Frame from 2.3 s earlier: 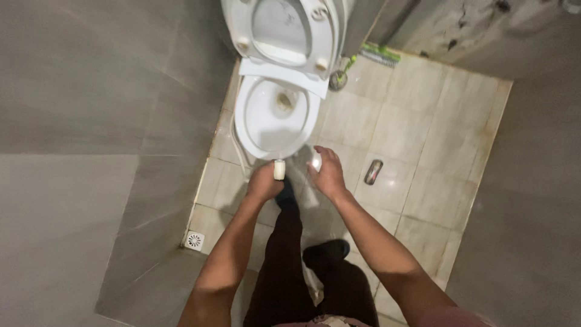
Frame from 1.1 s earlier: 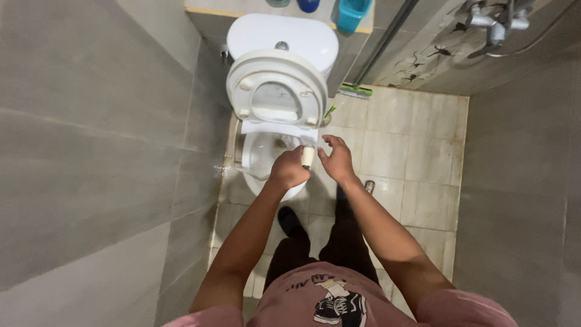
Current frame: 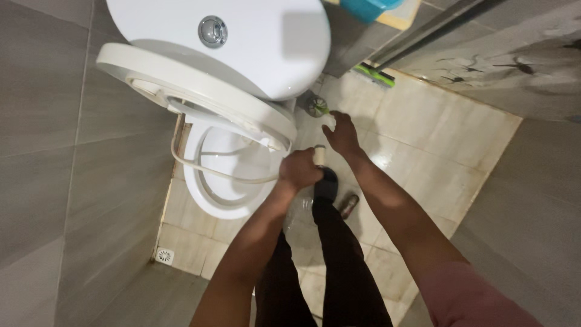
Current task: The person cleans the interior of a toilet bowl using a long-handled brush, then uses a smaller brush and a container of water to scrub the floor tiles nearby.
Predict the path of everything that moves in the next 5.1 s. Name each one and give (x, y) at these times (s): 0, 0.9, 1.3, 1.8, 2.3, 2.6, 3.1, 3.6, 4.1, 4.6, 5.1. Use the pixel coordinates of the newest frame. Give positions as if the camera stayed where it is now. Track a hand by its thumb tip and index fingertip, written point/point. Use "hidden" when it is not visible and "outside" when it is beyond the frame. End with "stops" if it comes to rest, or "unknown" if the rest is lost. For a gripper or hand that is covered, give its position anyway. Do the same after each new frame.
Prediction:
cream handheld bidet sprayer: (319, 156) (313, 157) (301, 174) (245, 209) (203, 260) (192, 262) (165, 253) (179, 228) (192, 219) (191, 209) (187, 202)
green-handled toilet brush: (324, 111) (329, 110) (336, 142) (322, 209) (272, 241) (250, 229) (241, 217) (230, 191) (229, 173) (230, 175) (220, 177)
left hand: (316, 169)/(315, 158) (309, 169)/(307, 157) (299, 183)/(298, 171) (238, 220)/(241, 202) (209, 274)/(192, 253) (200, 277)/(191, 259) (170, 261)/(166, 247) (173, 236)/(175, 229) (183, 229)/(188, 222) (183, 216)/(188, 212) (181, 212)/(183, 208)
right hand: (324, 127)/(331, 112) (342, 119)/(344, 123) (347, 147)/(351, 146) (341, 217)/(342, 219) (298, 251)/(301, 250) (275, 241)/(276, 237) (254, 240)/(251, 237) (234, 217)/(241, 217) (230, 186)/(228, 193) (233, 192)/(240, 188) (224, 202)/(228, 195)

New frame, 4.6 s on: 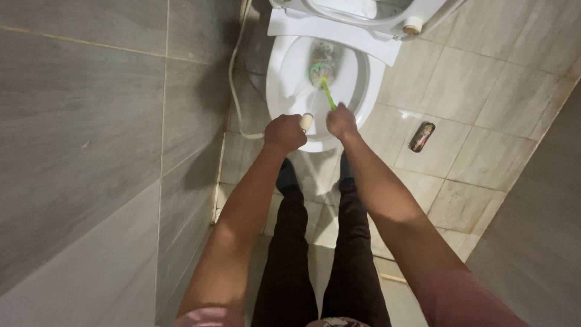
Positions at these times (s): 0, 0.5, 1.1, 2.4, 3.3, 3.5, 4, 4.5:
cream handheld bidet sprayer: (306, 123) (300, 115) (307, 109) (310, 96) (309, 101) stops
green-handled toilet brush: (328, 94) (325, 91) (328, 83) (324, 86) (325, 76) (322, 85) (326, 76) (327, 81)
left hand: (298, 131)/(300, 128) (295, 126)/(293, 123) (302, 119)/(300, 116) (306, 108)/(303, 105) (304, 110)/(302, 110) (305, 110)/(302, 109) (308, 117)/(303, 112) (303, 115)/(302, 111)
right hand: (333, 112)/(339, 108) (334, 118)/(334, 112) (329, 112)/(333, 107) (328, 117)/(330, 106) (328, 106)/(330, 101) (326, 118)/(330, 107) (331, 92)/(327, 94) (335, 110)/(337, 98)

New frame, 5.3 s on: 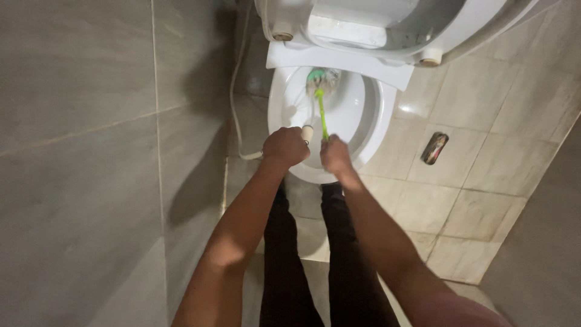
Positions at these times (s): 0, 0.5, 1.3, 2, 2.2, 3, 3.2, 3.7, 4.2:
green-handled toilet brush: (321, 109) (344, 110) (330, 115) (327, 104) (319, 109) (327, 96) (322, 104) (325, 111) (329, 97)
right hand: (323, 142)/(329, 143) (354, 144)/(355, 142) (332, 144)/(333, 144) (331, 131)/(333, 133) (321, 135)/(320, 140) (329, 119)/(330, 120) (327, 133)/(331, 130) (330, 140)/(332, 140) (334, 130)/(335, 128)

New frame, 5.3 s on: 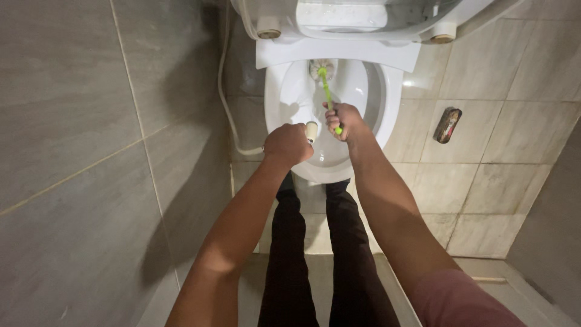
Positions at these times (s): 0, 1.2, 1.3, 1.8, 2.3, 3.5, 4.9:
green-handled toilet brush: (327, 91) (330, 95) (330, 102) (340, 92) (333, 84) (329, 86) (334, 78)
right hand: (332, 104)/(326, 106) (334, 117)/(334, 124) (335, 127)/(333, 133) (355, 117)/(359, 112) (350, 121)/(348, 116) (335, 100)/(333, 103) (346, 116)/(348, 112)

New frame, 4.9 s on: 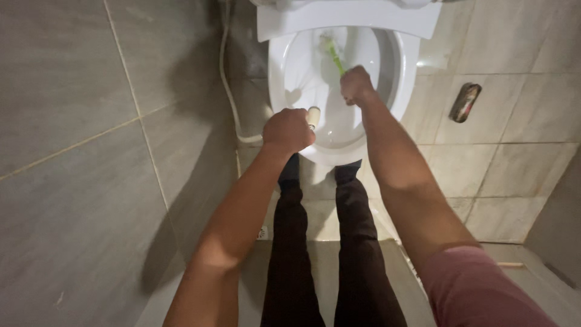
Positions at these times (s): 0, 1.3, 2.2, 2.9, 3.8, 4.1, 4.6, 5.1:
cream handheld bidet sprayer: (312, 117) (313, 120) (311, 126) (305, 124) (305, 125) (306, 128) (301, 125) (301, 121)
green-handled toilet brush: (336, 59) (342, 78) (339, 87) (329, 97) (321, 90) (327, 77) (319, 87) (317, 88)
left hand: (307, 131)/(303, 125) (305, 136)/(304, 127) (302, 141)/(302, 134) (299, 137)/(296, 130) (300, 139)/(296, 134) (299, 143)/(296, 135) (296, 139)/(293, 133) (296, 136)/(292, 129)
right hand: (349, 100)/(352, 96) (347, 95)/(344, 94) (354, 121)/(356, 108) (338, 133)/(339, 128) (330, 120)/(332, 117) (337, 105)/(341, 98) (324, 118)/(326, 120) (328, 117)/(323, 119)

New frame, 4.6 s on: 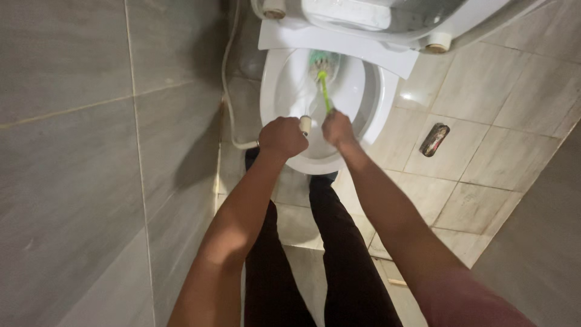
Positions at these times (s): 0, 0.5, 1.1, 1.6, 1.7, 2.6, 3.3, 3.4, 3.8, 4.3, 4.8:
cream handheld bidet sprayer: (304, 125) (305, 121) (307, 119) (311, 127) (317, 136) (336, 142) (332, 158) (331, 158) (316, 159) (310, 147) (322, 148)
green-handled toilet brush: (325, 90) (324, 90) (328, 95) (332, 106) (338, 121) (359, 92) (343, 97) (339, 91) (332, 101) (335, 115) (340, 111)
left hand: (298, 138)/(296, 132) (299, 135)/(295, 128) (300, 136)/(299, 126) (306, 137)/(303, 131) (310, 149)/(309, 140) (326, 156)/(327, 148) (323, 170)/(324, 163) (320, 175)/(321, 166) (307, 176)/(308, 167) (307, 159)/(301, 154) (316, 159)/(314, 151)
right hand: (327, 120)/(328, 123) (332, 120)/(326, 121) (324, 122)/(320, 126) (329, 145)/(332, 142) (344, 159)/(347, 153) (374, 122)/(377, 109) (348, 129)/(347, 131) (344, 132)/(346, 127) (329, 138)/(332, 137) (340, 149)/(344, 146) (349, 150)/(357, 133)

